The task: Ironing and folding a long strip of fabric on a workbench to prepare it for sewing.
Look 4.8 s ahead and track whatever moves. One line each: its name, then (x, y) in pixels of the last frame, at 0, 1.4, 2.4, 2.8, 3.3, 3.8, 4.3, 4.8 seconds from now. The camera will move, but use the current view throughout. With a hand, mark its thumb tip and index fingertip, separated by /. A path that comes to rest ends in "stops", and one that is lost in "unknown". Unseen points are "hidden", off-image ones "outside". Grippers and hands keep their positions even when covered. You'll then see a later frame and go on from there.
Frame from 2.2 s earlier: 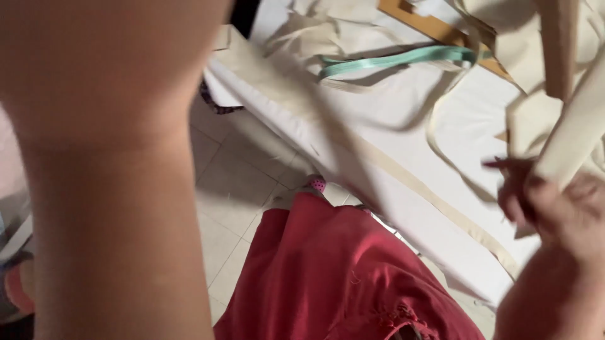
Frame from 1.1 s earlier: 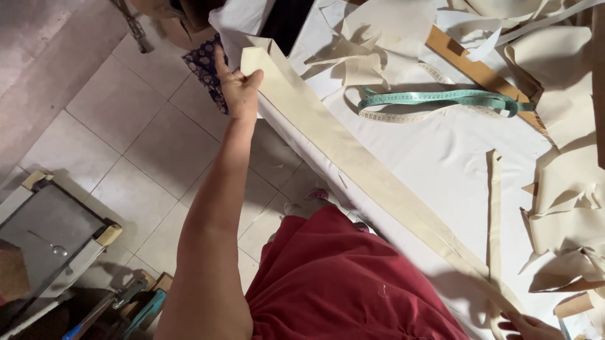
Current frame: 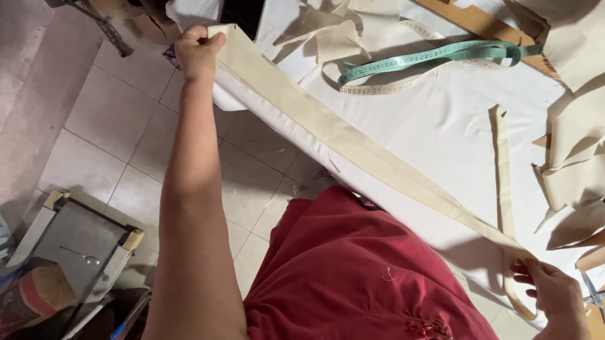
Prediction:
long tapered cream fabric strip: (454, 210) (458, 222) (484, 240) (470, 233) (508, 229) (478, 175) (494, 188) (511, 212)
long tapered cream fabric strip: (458, 217) (465, 233) (454, 229) (438, 219) (465, 209) (436, 157) (457, 171) (471, 191)
right hand: (526, 259)/(521, 267) (506, 256)/(505, 263) outside (554, 329)/(569, 327) outside (590, 308)/(589, 294) (581, 304)/(584, 290) outside

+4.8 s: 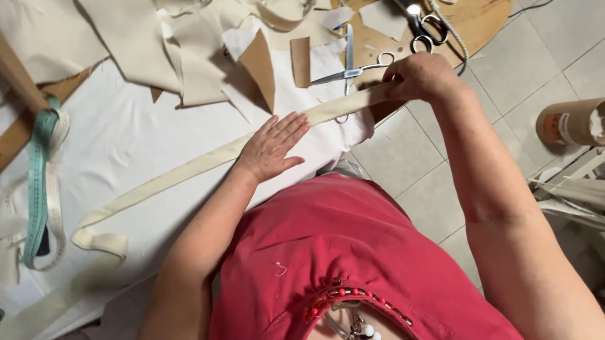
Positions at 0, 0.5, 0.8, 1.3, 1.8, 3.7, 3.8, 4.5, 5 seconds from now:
long tapered cream fabric strip: (170, 178) (205, 160) (216, 156) (213, 155) (173, 178) (214, 166) (225, 173) (194, 225) (196, 218)
long tapered cream fabric strip: (172, 180) (206, 164) (218, 159) (215, 158) (175, 180) (218, 166) (229, 173) (197, 226) (199, 219)
left hand: (306, 164)/(309, 125) (335, 138)/(338, 104) (341, 135)/(343, 101) (340, 135)/(340, 99) (334, 138)/(335, 104) (217, 188)/(211, 185) (223, 193)/(213, 191) (112, 286)/(81, 292) (68, 301)/(65, 307)
right hand: (384, 98)/(386, 80) (432, 75)/(434, 77) (416, 68)/(423, 70) (431, 59)/(432, 57) (411, 70)/(421, 64) unknown

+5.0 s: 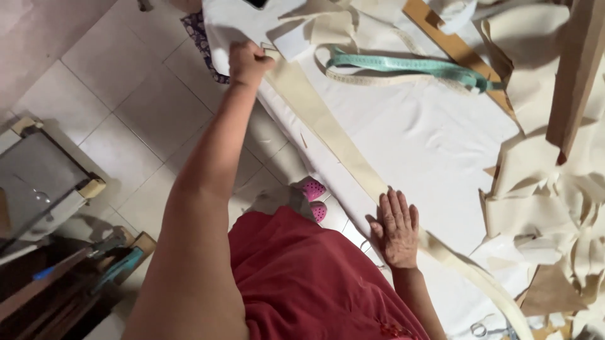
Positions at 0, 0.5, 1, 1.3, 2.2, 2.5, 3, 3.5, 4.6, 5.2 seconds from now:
long tapered cream fabric strip: (427, 242) (425, 240) (418, 210) (393, 182) (416, 179) (406, 171) (437, 234) (461, 258) (463, 259) (461, 264)
long tapered cream fabric strip: (427, 246) (425, 246) (416, 222) (388, 201) (401, 184) (381, 170) (423, 222) (430, 228) (418, 231) (411, 227)
left hand: (271, 63)/(263, 60) (269, 55)/(262, 54) (270, 41)/(265, 35) outside outside (376, 155)/(384, 159) (398, 230)/(435, 229) (400, 231)/(433, 233) (398, 208)/(405, 212) (404, 214)/(422, 197)
right hand: (370, 224)/(383, 200) (368, 221)/(384, 196) (362, 173)/(381, 161) (344, 145)/(360, 128) (372, 146)/(381, 132) (434, 246)/(448, 263) (506, 311)/(491, 322) outside outside outside

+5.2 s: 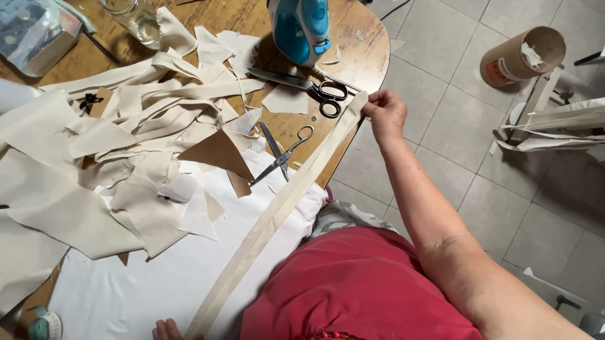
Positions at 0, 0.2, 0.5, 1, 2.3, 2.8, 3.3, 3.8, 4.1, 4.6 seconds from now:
long tapered cream fabric strip: (208, 312) (209, 312) (210, 313) (208, 314) (219, 303) (231, 283) (228, 288) outside outside outside
long tapered cream fabric strip: (212, 314) (212, 313) (214, 314) (212, 313) (222, 304) (233, 286) (226, 293) (219, 300) (224, 293) (213, 306)
left hand: (199, 333)/(178, 317) (196, 335)/(168, 320) (196, 334)/(168, 321) (197, 335)/(168, 320) (238, 319)/(207, 316) (273, 246)/(254, 239) (261, 245)/(253, 244) unknown
right hand: (362, 103)/(369, 100) (371, 105)/(373, 98) (369, 104)/(368, 100) (362, 103)/(364, 104) (376, 101)/(370, 94) (362, 107)/(375, 98) (357, 108)/(364, 100) (372, 126)/(370, 121) (357, 117)/(368, 107) (340, 135)/(352, 125)

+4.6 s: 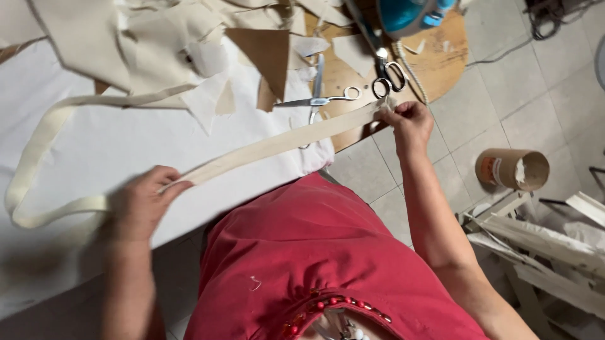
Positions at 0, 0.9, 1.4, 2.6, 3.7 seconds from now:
long tapered cream fabric strip: (161, 189) (63, 197) (70, 192) (60, 197) (52, 205)
left hand: (187, 187)/(173, 178) (257, 176)/(260, 161) (262, 172)/(260, 154) (264, 145)/(264, 135) (245, 141)/(250, 135)
right hand: (378, 111)/(394, 109) (290, 152)/(270, 152) (287, 152)/(271, 152) (276, 149)/(277, 146) (257, 153)/(265, 144)

